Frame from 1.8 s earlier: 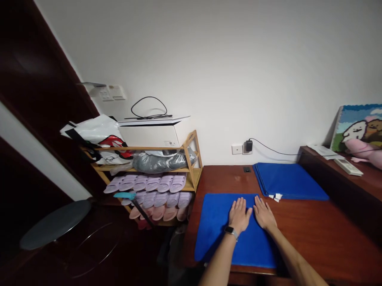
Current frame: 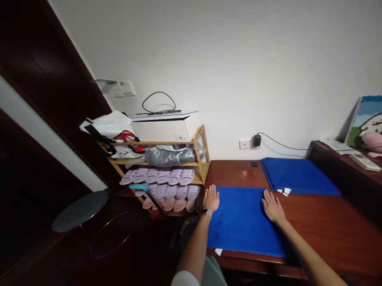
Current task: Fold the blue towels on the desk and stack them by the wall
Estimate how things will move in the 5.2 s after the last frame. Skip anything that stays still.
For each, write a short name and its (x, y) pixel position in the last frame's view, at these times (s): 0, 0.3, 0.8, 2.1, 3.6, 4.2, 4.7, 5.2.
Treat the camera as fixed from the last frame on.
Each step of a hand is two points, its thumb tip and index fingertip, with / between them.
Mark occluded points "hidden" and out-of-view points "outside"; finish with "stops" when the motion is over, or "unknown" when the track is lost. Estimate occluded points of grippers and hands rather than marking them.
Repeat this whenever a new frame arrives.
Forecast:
left hand: (217, 192)/(215, 184) (230, 194)/(228, 184) (226, 204)/(223, 195) (216, 230)/(213, 215) (219, 226)/(216, 212) (269, 217)/(264, 203) (216, 207)/(213, 196) (225, 205)/(222, 194)
right hand: (262, 199)/(264, 191) (262, 203)/(264, 195) (263, 204)/(264, 195) (267, 218)/(268, 207) (268, 219)/(269, 208) (267, 216)/(266, 205) (265, 215)/(267, 205) unknown

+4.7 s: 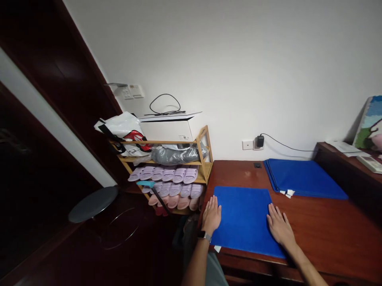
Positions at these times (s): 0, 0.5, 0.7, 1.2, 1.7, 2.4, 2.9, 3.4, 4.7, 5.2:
left hand: (218, 206)/(216, 195) (227, 204)/(225, 194) (259, 207)/(256, 195) (219, 197)/(217, 189) (220, 198)/(218, 189) (228, 193)/(226, 185) (219, 191)/(217, 183) (248, 212)/(247, 201) (221, 210)/(219, 201) (234, 219)/(233, 204)

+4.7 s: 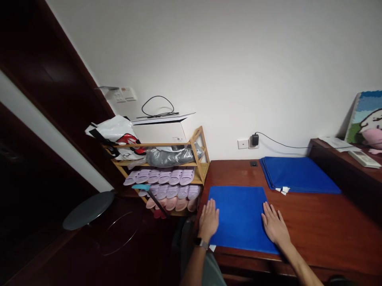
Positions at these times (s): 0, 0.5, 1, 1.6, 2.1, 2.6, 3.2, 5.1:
left hand: (218, 211)/(215, 201) (230, 219)/(229, 204) (227, 228)/(223, 213) (230, 223)/(229, 208) (222, 209)/(220, 200) (216, 209)/(213, 199) (225, 200)/(223, 191) (212, 235)/(214, 227)
right hand: (262, 215)/(264, 205) (263, 226)/(264, 213) (263, 227)/(265, 214) (262, 212)/(264, 201) (262, 213)/(263, 202) (258, 203)/(260, 194) (259, 204)/(260, 195) (266, 227)/(261, 220)

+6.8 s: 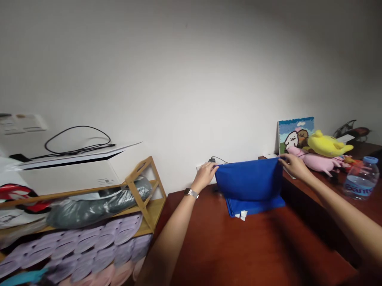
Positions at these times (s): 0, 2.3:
flat blue towel with white tag: (249, 180) (285, 270)
stack of blue towels: (254, 204) outside
left hand: (219, 166)/(219, 167) outside
right hand: (279, 159)/(277, 159) outside

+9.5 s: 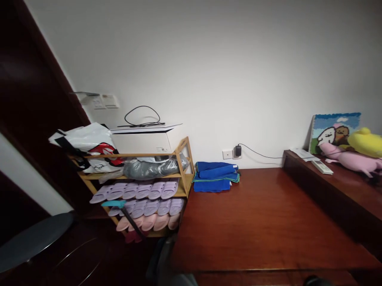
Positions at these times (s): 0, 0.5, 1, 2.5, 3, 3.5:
loose plain blue towel: (212, 186) (212, 186) (212, 186) (228, 257) (232, 236) (236, 219)
blue towel with green trim: (217, 176) (217, 176) (217, 176) (217, 176) (216, 185) (215, 182)

